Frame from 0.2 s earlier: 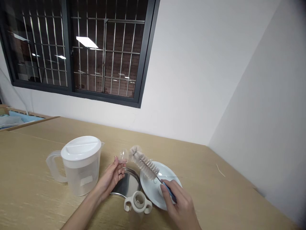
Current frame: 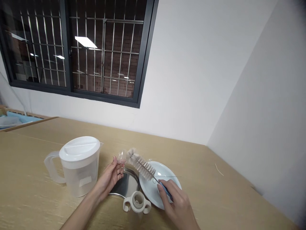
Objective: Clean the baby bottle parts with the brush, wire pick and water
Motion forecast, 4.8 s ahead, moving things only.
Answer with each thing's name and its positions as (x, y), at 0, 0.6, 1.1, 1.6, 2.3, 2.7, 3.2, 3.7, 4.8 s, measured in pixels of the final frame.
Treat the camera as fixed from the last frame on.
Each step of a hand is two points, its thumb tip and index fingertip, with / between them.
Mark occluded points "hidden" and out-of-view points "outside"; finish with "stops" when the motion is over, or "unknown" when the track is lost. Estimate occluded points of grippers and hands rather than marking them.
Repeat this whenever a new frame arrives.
bottle brush with blue handle: (149, 172) (153, 171) (152, 171) (153, 170) (155, 169) (152, 172) (155, 169) (153, 171) (152, 175)
clear plastic baby bottle cap: (122, 158) (125, 160) (127, 165) (127, 164) (128, 165) (128, 165) (128, 164) (129, 165) (124, 165)
left hand: (117, 157)/(125, 162) (119, 160)/(127, 163) (124, 166)/(128, 161) (125, 166)/(127, 161) (130, 173)/(125, 162) (129, 170)/(125, 158) (128, 170)/(124, 157) (128, 169)/(125, 160) (125, 170)/(124, 158)

